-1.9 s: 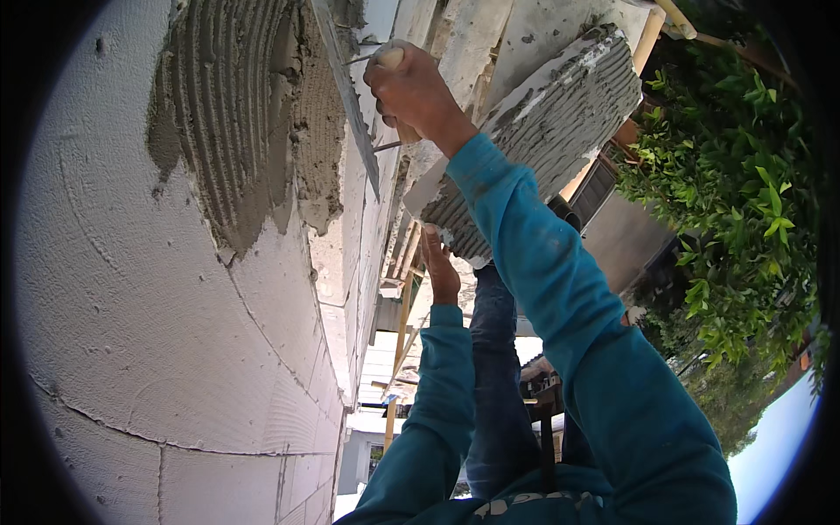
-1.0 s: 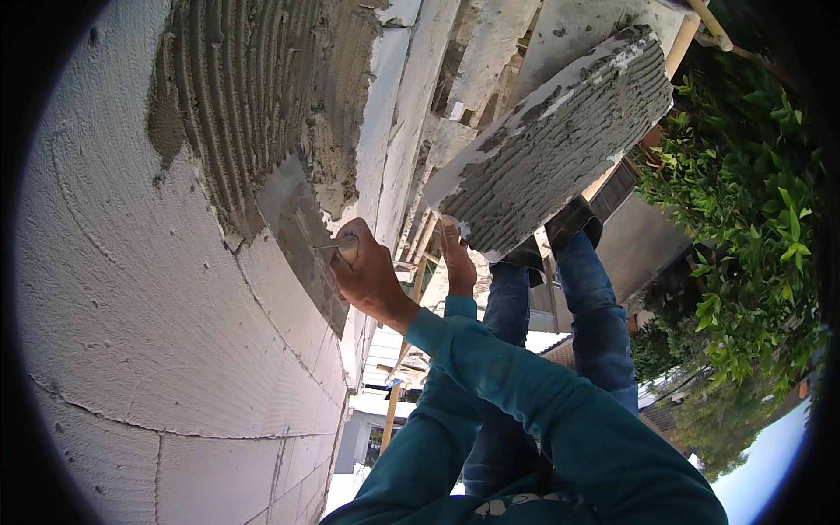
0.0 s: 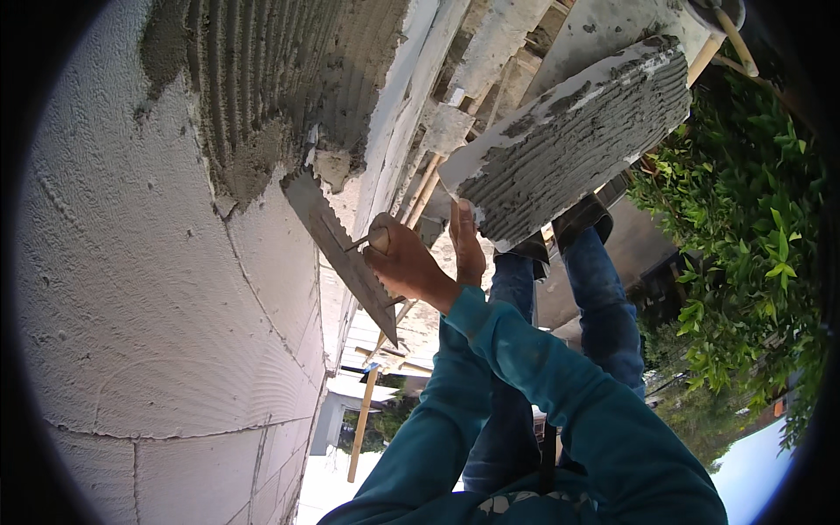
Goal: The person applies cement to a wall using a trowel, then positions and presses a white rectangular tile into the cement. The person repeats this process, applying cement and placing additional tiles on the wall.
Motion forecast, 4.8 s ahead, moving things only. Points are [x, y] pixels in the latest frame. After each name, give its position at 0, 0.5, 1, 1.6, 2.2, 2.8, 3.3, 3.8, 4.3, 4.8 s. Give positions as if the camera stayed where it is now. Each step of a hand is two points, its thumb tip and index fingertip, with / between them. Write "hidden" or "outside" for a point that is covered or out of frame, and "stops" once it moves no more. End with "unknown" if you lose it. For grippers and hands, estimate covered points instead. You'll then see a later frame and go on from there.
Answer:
notched rectangular trowel: [341, 256] [319, 260] [324, 259] [339, 237] outside outside [412, 64] [719, 78] [624, 15] outside
white rectangular tile coated with cement: [567, 140] [567, 143] [567, 142] [566, 136] [524, 151] [620, 102] [590, 125] [560, 130] [547, 136] [550, 137]
left hand: [458, 203]/[463, 190] [455, 205]/[455, 194] [457, 205]/[463, 191] [446, 205]/[449, 196] [443, 204]/[443, 188] [444, 204]/[447, 190] [436, 201]/[432, 188] [423, 192]/[426, 182] [423, 187]/[422, 179] [420, 197]/[422, 192]
right hand: [365, 246]/[371, 234] [341, 268]/[352, 257] [351, 263]/[364, 247] [360, 237]/[374, 222] outside outside [462, 42]/[479, 38] [736, 90]/[742, 85] [640, 27]/[648, 19] [627, 7]/outside

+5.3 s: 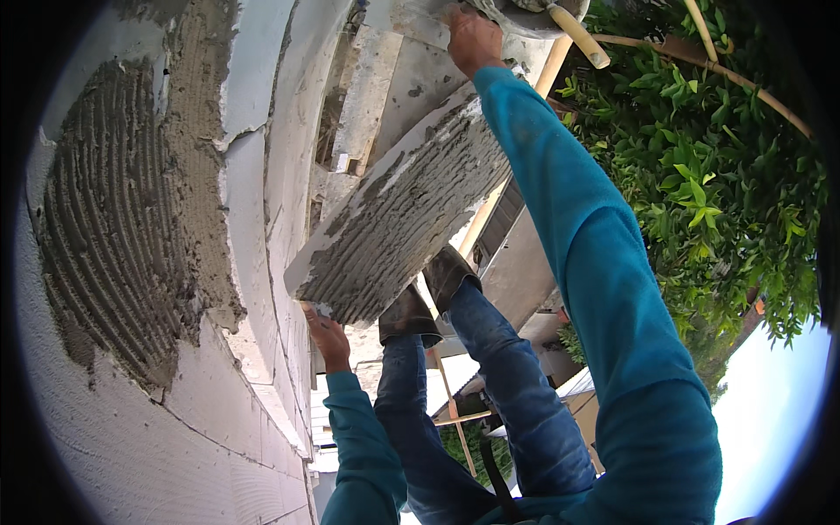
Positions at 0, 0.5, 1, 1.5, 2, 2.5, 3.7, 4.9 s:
notched rectangular trowel: [427, 21] [430, 33] [443, 35] stops
white rectangular tile coated with cement: [404, 207] [405, 207] [418, 197] stops
pointed trowel with wooden handle: [554, 12] [554, 12] outside outside outside outside outside outside
left hand: [302, 309]/[304, 299] [299, 314]/[305, 307] [307, 316]/[314, 304] [307, 315]/[314, 304] [314, 309]/[321, 295] [322, 302]/[324, 286] [321, 296]/[323, 282] [309, 295]/[315, 278]
right hand: [453, 29]/[449, 28] [463, 34]/[456, 17] [551, 16]/[575, 11] [553, 16]/[565, 5] [582, 47]/[589, 47] outside [733, 70]/[721, 18] [595, 62]/[598, 43]

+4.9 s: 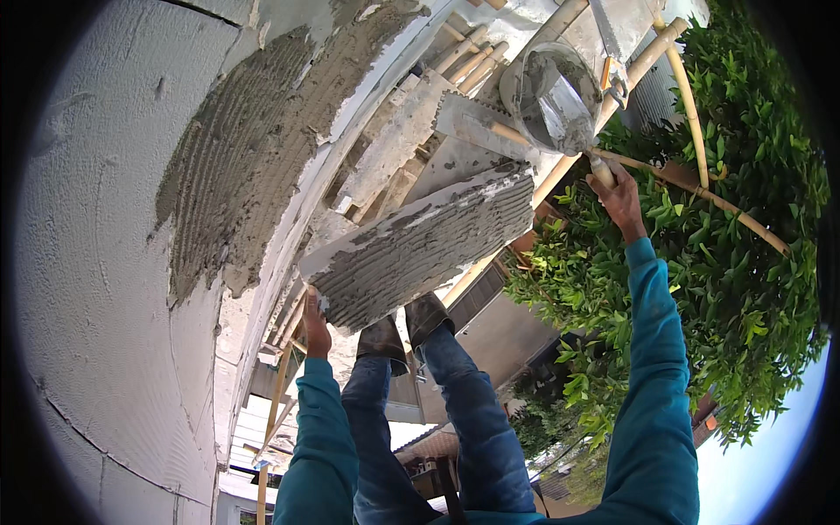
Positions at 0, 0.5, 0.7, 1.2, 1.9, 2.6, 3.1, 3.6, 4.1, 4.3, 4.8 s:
white rectangular tile coated with cement: [420, 245] [422, 244] [422, 244] [423, 244] [420, 241] [416, 231] [417, 228] [419, 226] [408, 218] [403, 216] [401, 214]
pointed trowel with wooden handle: [571, 121] [486, 61] [486, 21] outside outside [617, 138] [554, 127] [596, 183] [555, 213] [549, 210] [548, 247]
left hand: [308, 291]/[313, 281] [311, 289]/[316, 279] [311, 288]/[316, 277] [313, 287]/[315, 278] [309, 284]/[314, 273] [290, 264]/[289, 254] [286, 256]/[298, 254] [287, 248]/[296, 246] [282, 246]/[291, 244] stops
right hand: [586, 173]/[593, 160] [531, 79]/[538, 77] [526, 30]/[542, 32] [595, 11]/[595, 24] [705, 17]/[679, 13] [622, 168]/[633, 156] [564, 119]/[566, 112] [601, 211]/[606, 199] [547, 244]/[557, 233] [535, 246]/[546, 230] [529, 289]/[540, 277]

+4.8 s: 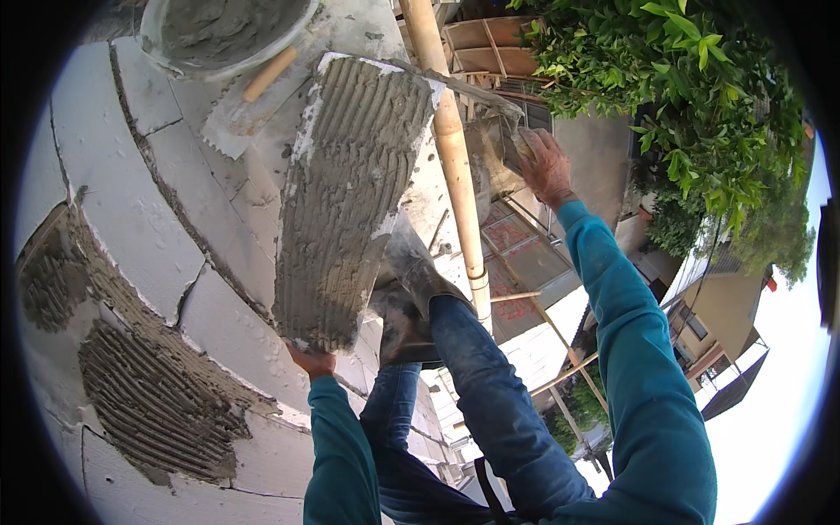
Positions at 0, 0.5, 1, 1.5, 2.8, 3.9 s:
white rectangular tile coated with cement: [348, 199] [350, 197] [354, 197] [359, 197] [360, 220] [308, 325]
pointed trowel with wooden handle: [479, 96] [412, 58] [433, 59] [474, 101] [209, 40] [209, 40]
right hand: [522, 153]/[520, 129] [474, 103]/[466, 76] [482, 115]/[478, 87] [539, 155]/[534, 127] [445, 85]/[432, 95] [256, 215]/[332, 141]

